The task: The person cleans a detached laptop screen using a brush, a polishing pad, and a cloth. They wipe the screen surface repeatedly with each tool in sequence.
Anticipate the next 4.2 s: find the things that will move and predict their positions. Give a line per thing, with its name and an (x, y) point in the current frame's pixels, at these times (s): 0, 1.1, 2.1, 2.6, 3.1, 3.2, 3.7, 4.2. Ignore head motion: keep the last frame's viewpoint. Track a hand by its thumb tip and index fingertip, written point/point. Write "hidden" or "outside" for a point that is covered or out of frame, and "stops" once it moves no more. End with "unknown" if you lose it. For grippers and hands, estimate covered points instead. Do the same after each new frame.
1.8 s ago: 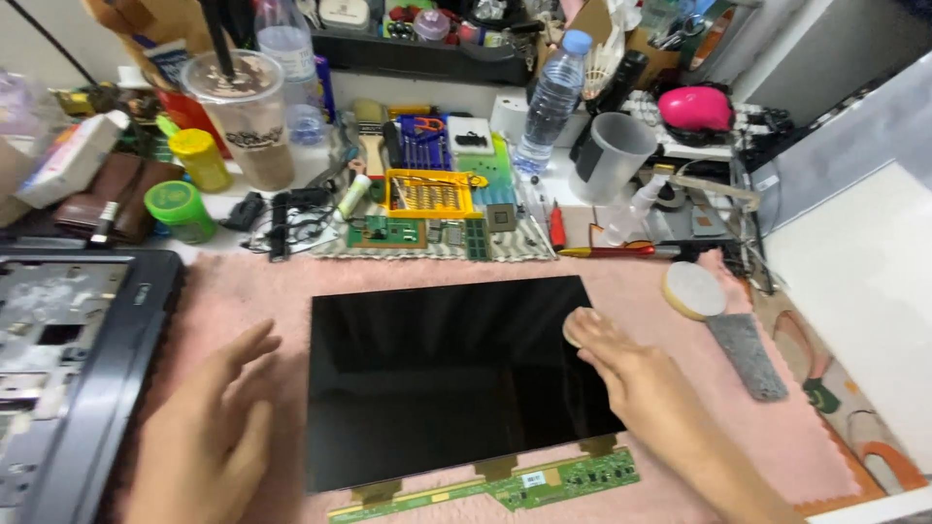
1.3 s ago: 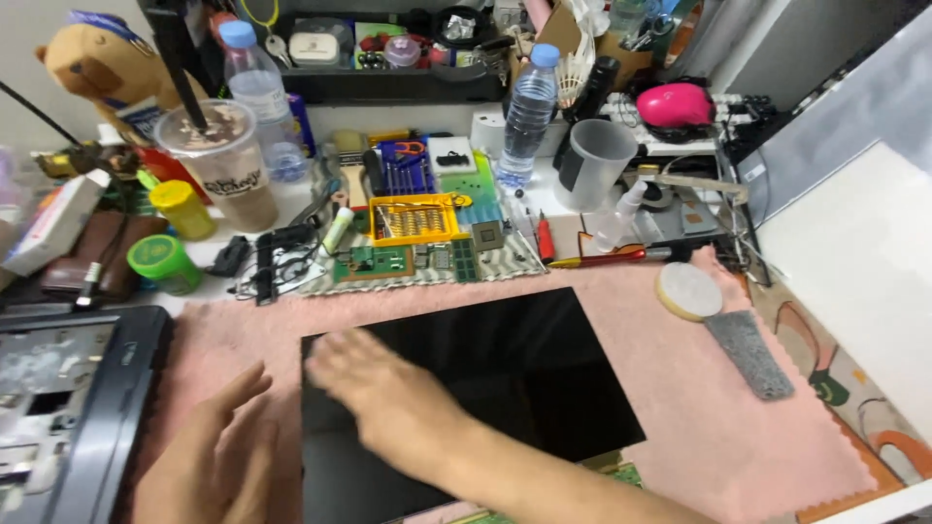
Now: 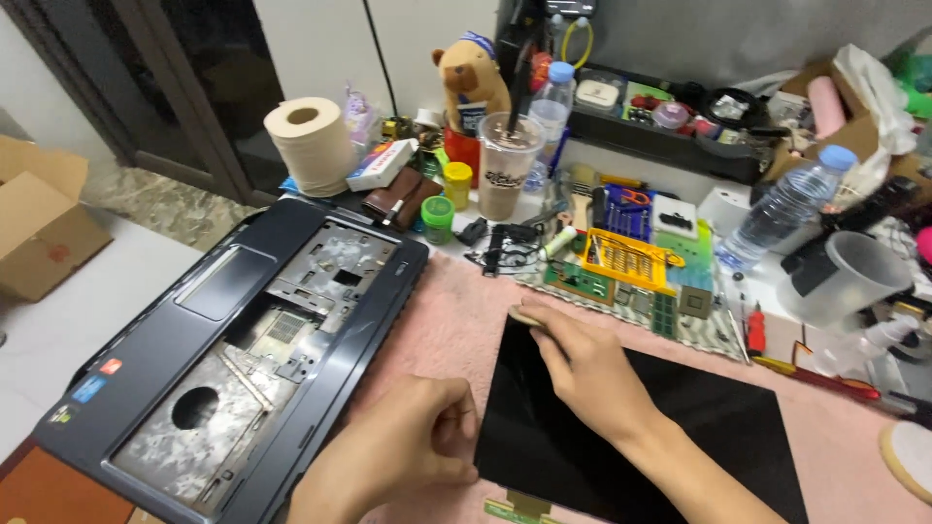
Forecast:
dirty round polishing pad: (524, 316) (504, 474) (601, 354) (641, 374) outside (654, 416) outside (702, 490)
left hand: (465, 481)/(461, 444) (442, 423)/(459, 403) (494, 469)/(497, 433) (526, 425)/(527, 416) (581, 408)/(582, 378) (605, 391)/(603, 364) (615, 345)/(612, 333) (657, 358)/(650, 347)
right hand: (535, 338)/(518, 313) (532, 505)/(491, 467) (614, 384)/(582, 342) (664, 416)/(625, 377) outside/(605, 508) (689, 454)/(636, 424) outside outside/(675, 492)

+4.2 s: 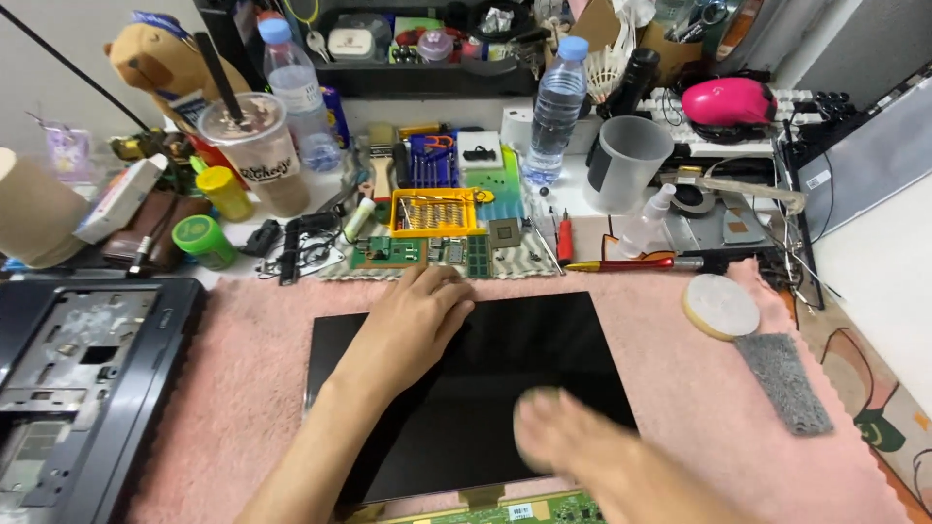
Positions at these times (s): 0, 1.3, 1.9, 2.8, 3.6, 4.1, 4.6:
dirty round polishing pad: (539, 413) (437, 322) (350, 350) (329, 346) (560, 303) (319, 360) (544, 335)
left hand: (471, 304)/(469, 294) (315, 423)/(311, 425) (314, 431)/(315, 421) (330, 440)/(330, 419) (330, 437)/(328, 417) (315, 420)/(271, 345) (313, 426)/(277, 355)
right hand: (567, 461)/(515, 426) (432, 374)/(437, 278) (344, 384)/(330, 329) (343, 377)/(313, 333) (570, 331)/(546, 293) (327, 396)/(295, 361) (547, 365)/(520, 333)

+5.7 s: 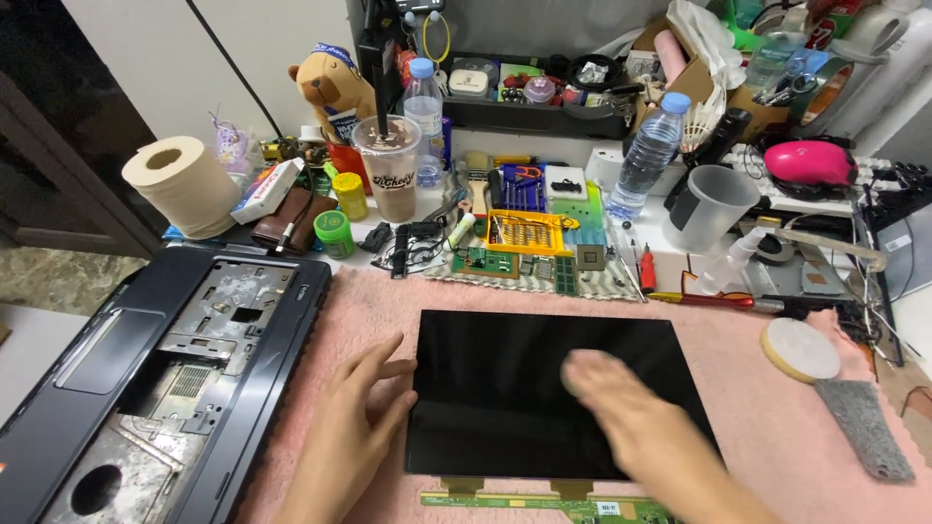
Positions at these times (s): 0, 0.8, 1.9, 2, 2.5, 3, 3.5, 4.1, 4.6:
dirty round polishing pad: (582, 373) (438, 382) (534, 415) (631, 419) (432, 440) (719, 450) (649, 338) (665, 334) (648, 461)
left hand: (410, 396)/(404, 335) (395, 371)/(399, 336) (404, 392)/(410, 339) (401, 391)/(410, 343) (413, 382)/(416, 371) (425, 387)/(421, 390) (482, 412)/(491, 394) (446, 387)/(453, 365) (426, 376)/(433, 357)
right hand: (593, 411)/(564, 372) (438, 427)/(409, 387) (554, 477)/(515, 425) (653, 482)/(605, 416) (451, 480)/(414, 450) (762, 500)/(693, 442) (674, 376)/(635, 337) (695, 365)/(655, 338) (683, 449)/(630, 393)

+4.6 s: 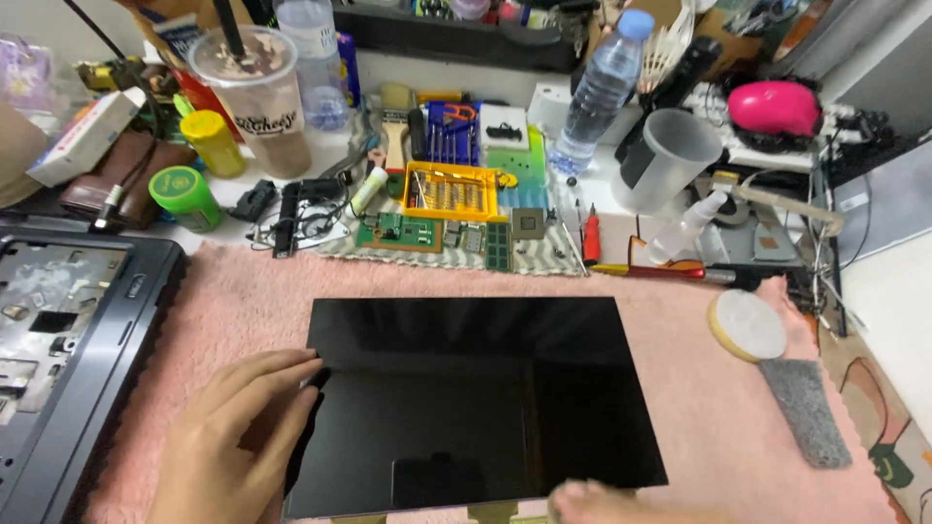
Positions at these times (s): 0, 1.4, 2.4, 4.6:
dirty round polishing pad: (575, 502) (449, 345) (339, 517) (739, 318)
left hand: (310, 395)/(320, 370) (265, 396)/(290, 357) (216, 379)/(234, 342) (299, 389)/(301, 346)
right hand: (617, 481)/(558, 417) (484, 361)/(433, 349) outside (776, 397)/(824, 384)

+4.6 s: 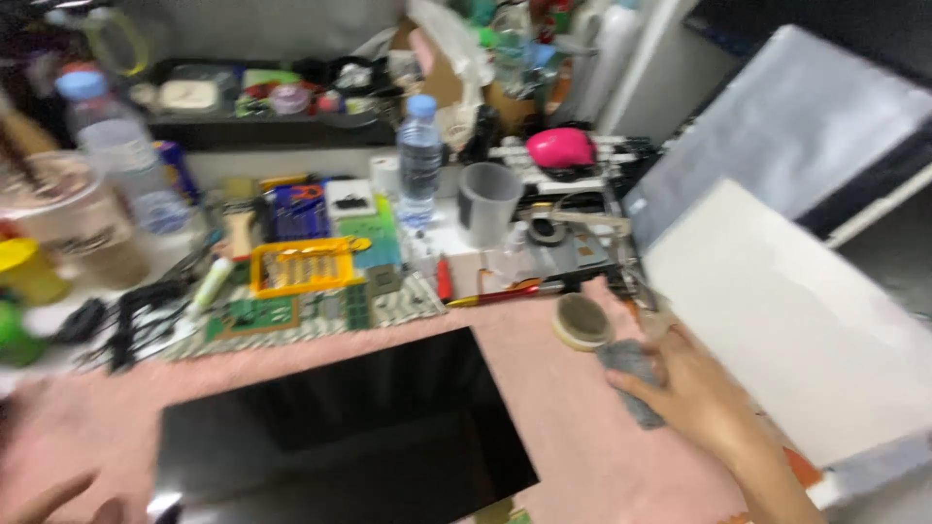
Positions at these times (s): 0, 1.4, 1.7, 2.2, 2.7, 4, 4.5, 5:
gray cloth: (633, 378) (193, 408) (188, 427) (181, 422) (185, 407) outside (248, 374) (231, 507)
left hand: (158, 516)/(154, 466) (80, 505)/(86, 493) (90, 510)/(86, 479) (50, 516)/(53, 468) (81, 511)/(82, 478) (84, 506)/(90, 477) (97, 508)/(104, 468) (98, 506)/(106, 468)
right hand: (612, 378)/(647, 356) (203, 411)/(216, 392) (211, 428)/(209, 415) (201, 417)/(196, 404) (184, 406)/(211, 391) outside (244, 378)/(261, 351) (236, 510)/(260, 488)

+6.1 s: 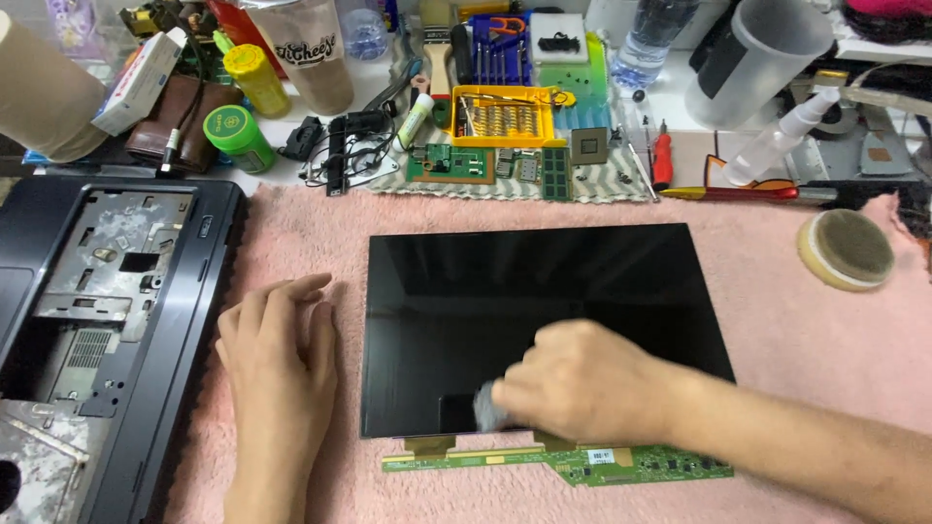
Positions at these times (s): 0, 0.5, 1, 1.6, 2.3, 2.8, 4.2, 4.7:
gray cloth: (491, 406) (545, 223) (549, 384) (599, 230) (641, 240) (671, 424) (580, 263) (647, 266)
left hand: (322, 310)/(327, 283) (321, 313)/(324, 281) (319, 314)/(321, 283) (318, 314)/(318, 284) (373, 329)/(375, 293) (363, 330)/(368, 290) (371, 333)/(333, 267) (338, 309)/(332, 272)
right hand: (497, 399)/(529, 405) (549, 228)/(561, 213) (570, 376)/(581, 390) (606, 232)/(626, 232) (643, 242)/(639, 236) (690, 416)/(701, 424) (582, 239)/(595, 204) (640, 231)/(670, 221)

